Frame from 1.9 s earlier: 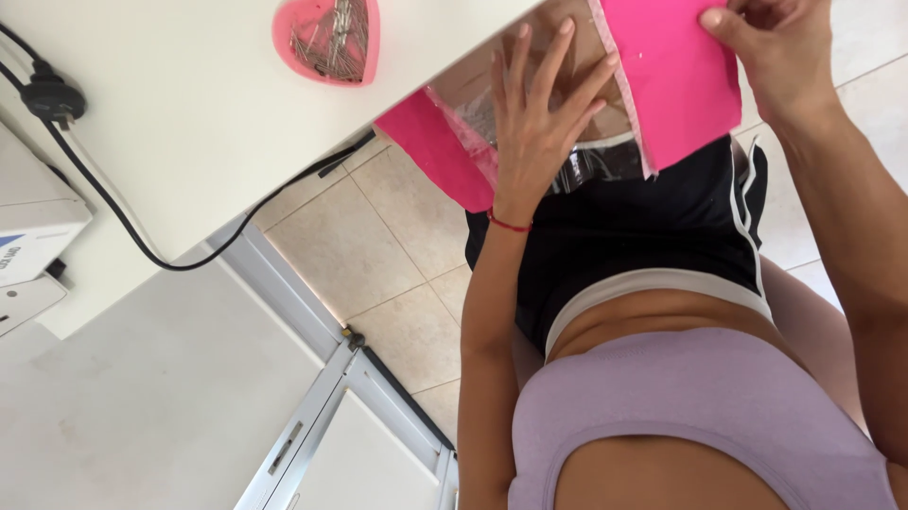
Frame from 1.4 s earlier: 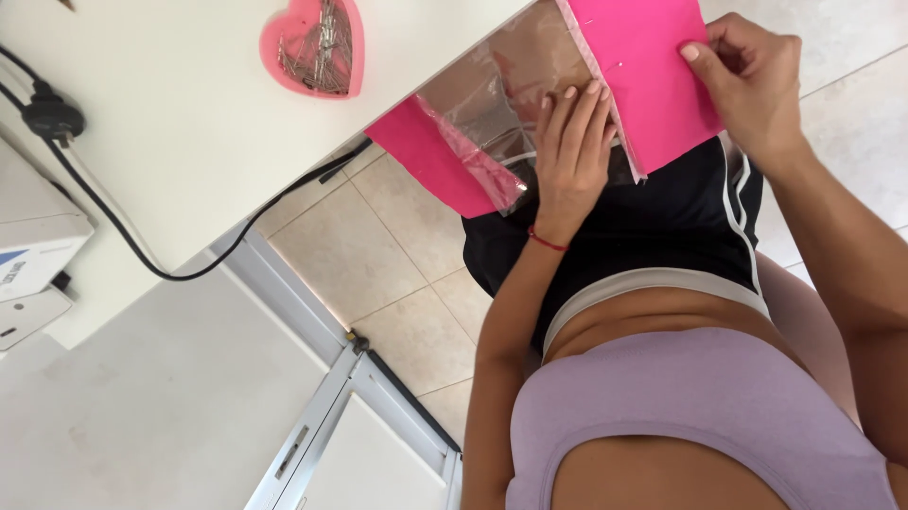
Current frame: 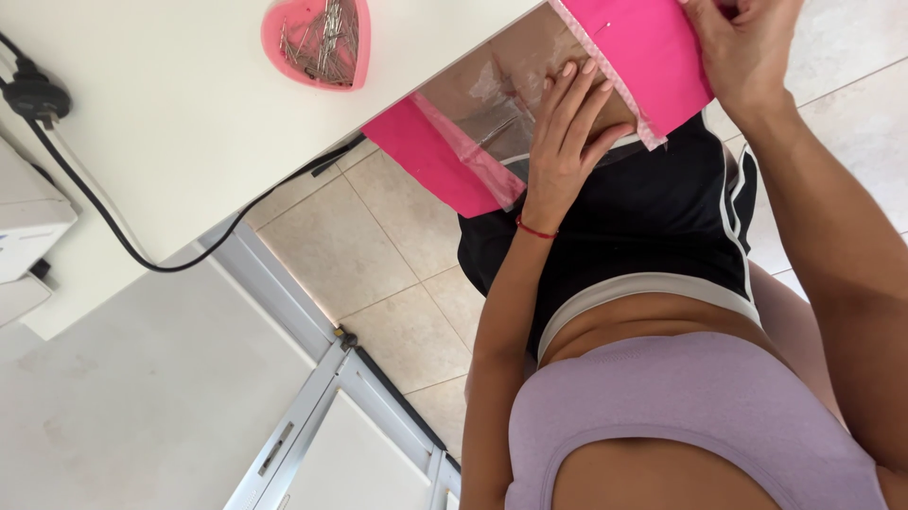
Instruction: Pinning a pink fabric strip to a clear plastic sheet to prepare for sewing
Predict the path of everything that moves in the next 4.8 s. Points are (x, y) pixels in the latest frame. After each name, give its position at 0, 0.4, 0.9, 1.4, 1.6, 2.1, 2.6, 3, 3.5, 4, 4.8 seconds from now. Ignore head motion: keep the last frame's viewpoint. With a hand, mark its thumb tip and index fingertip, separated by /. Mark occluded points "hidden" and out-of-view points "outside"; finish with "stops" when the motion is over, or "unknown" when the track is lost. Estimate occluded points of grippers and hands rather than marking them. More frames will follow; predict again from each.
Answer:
pink fabric and clear plastic panel: (546, 85) (551, 83) (590, 151) outside (788, 221) (634, 176) (618, 176) (622, 177) (620, 176) (629, 178) (629, 179)
left hand: (631, 122)/(606, 82) (621, 133)/(604, 89) (705, 211)/(692, 130) outside (685, 238)/(655, 199) (572, 143)/(565, 133) (561, 139)/(548, 143) (562, 143)/(549, 152) (559, 143)/(547, 161) (563, 143)/(553, 114) (553, 125)/(562, 124)
right hand: outside/(713, 24) outside/(743, 33) (720, 169)/(740, 133) outside (884, 129)/(837, 102) (627, 111)/(618, 107) (604, 129)/(605, 119) (604, 135)/(607, 121) (601, 128)/(598, 113) (577, 138)/(568, 111) (570, 140)/(567, 129)

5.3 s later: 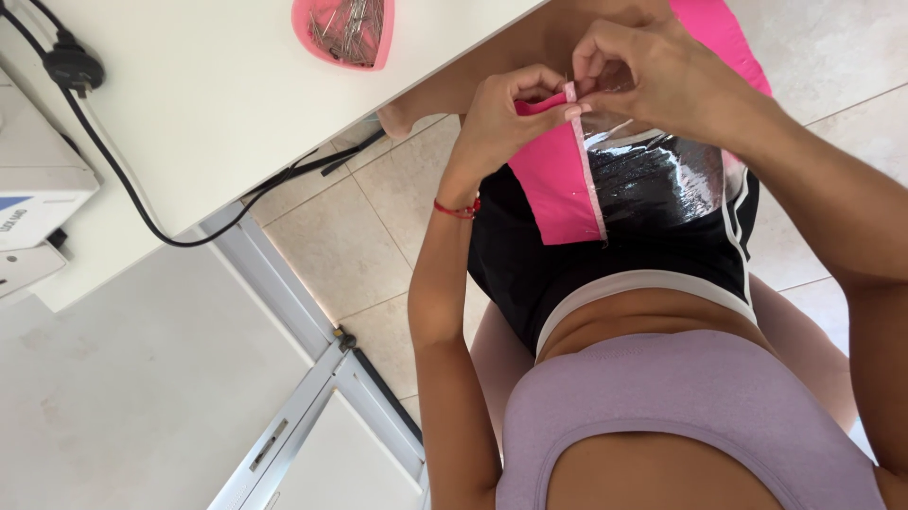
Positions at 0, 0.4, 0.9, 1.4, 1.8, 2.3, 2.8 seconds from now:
pink fabric and clear plastic panel: (636, 159) (614, 118) (605, 94) (589, 105) (590, 112) (593, 113) (597, 110)
left hand: (587, 109)/(578, 103) (597, 43)/(599, 34) (567, 14)/(552, 8) (545, 85)/(546, 86) (538, 87)/(543, 87) (536, 87)/(552, 84) (533, 92)/(545, 76)
right hand: (580, 111)/(582, 85) (632, 55)/(637, 32) (614, 90)/(597, 51) (613, 89)/(595, 50) (621, 83)/(599, 51) (611, 100)/(600, 54) (604, 101)/(598, 57)

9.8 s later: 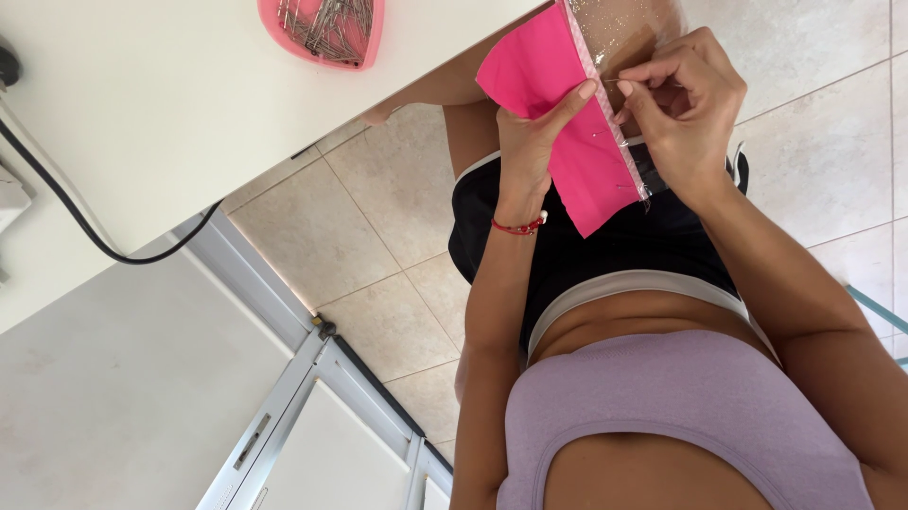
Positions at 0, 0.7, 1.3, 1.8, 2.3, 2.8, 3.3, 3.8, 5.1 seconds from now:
left hand: (595, 89)/(581, 71) (598, 91)/(576, 65) (592, 88)/(575, 61) (590, 89)/(581, 64) (571, 88)/(547, 62) (522, 27)/(503, 5) (571, 35)/(568, 6) (564, 29)/(539, 64) (543, 29)/(549, 34)
right hand: (621, 72)/(626, 76) (619, 68)/(631, 72) (616, 69)/(626, 75) (609, 75)/(621, 76) (653, 68)/(647, 50) (570, 101)/(588, 57) (600, 99)/(587, 61) (610, 96)/(610, 61) outside

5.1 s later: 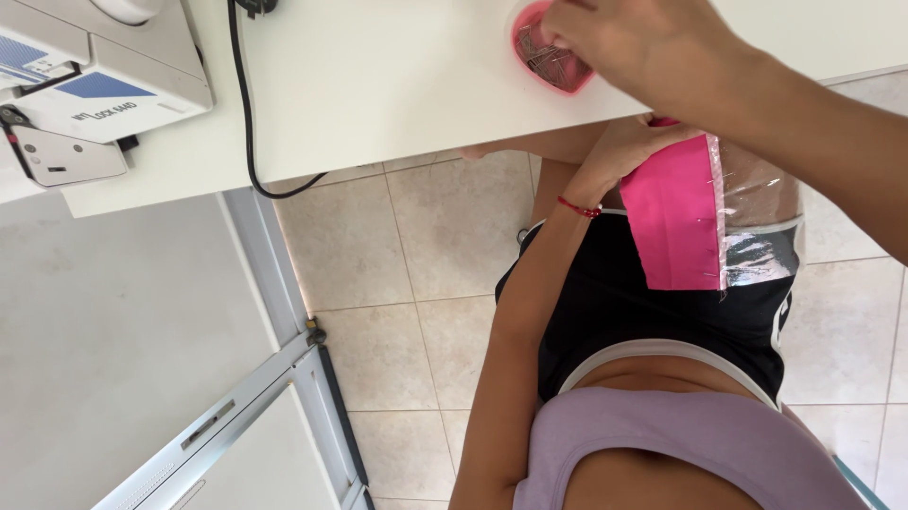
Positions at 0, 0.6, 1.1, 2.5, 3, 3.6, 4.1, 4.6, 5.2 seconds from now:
left hand: (704, 127)/(690, 134) (705, 126)/(702, 127) (712, 129)/(697, 137) (718, 135)/(714, 126) (714, 135)/(713, 128) (715, 142)/(711, 125) (710, 142)/(710, 126) (711, 140)/(713, 124) (716, 136)/(701, 132)
right hand: (588, 32)/(572, 25) (570, 33)/(560, 25) (701, 73)/(680, 82) (753, 127)/(742, 134) (744, 125)/(741, 142) (747, 135)/(740, 135) (737, 139)/(740, 142) (728, 141)/(737, 142) (721, 198)/(723, 180)

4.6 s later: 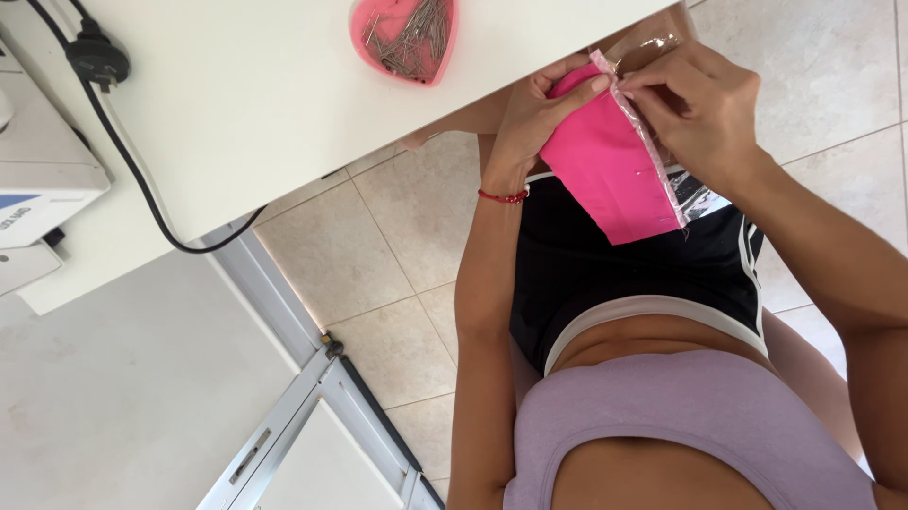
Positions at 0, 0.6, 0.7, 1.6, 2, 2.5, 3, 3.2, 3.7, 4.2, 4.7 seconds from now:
pink fabric and clear plastic panel: (633, 142) (629, 134) (640, 137) (627, 132) (632, 160) (622, 158) (626, 154) (632, 156) (628, 147) (628, 139) (627, 139)
left hand: (606, 83)/(607, 64) (605, 79)/(601, 74) (611, 74)/(585, 82) (598, 60)/(590, 72) (581, 63)/(576, 51) (576, 66)/(578, 59) (583, 63)/(587, 51) (583, 67)/(585, 64) (594, 63)/(598, 54) stops
right hand: (620, 82)/(627, 81) (630, 142)/(626, 123) (672, 125)/(661, 117) (664, 153)/(645, 165) (438, 15)/(450, 44) outside/(425, 15) outside outside/(417, 5) (624, 55)/(631, 48) (625, 39)/(630, 48) (620, 38)/(630, 47)

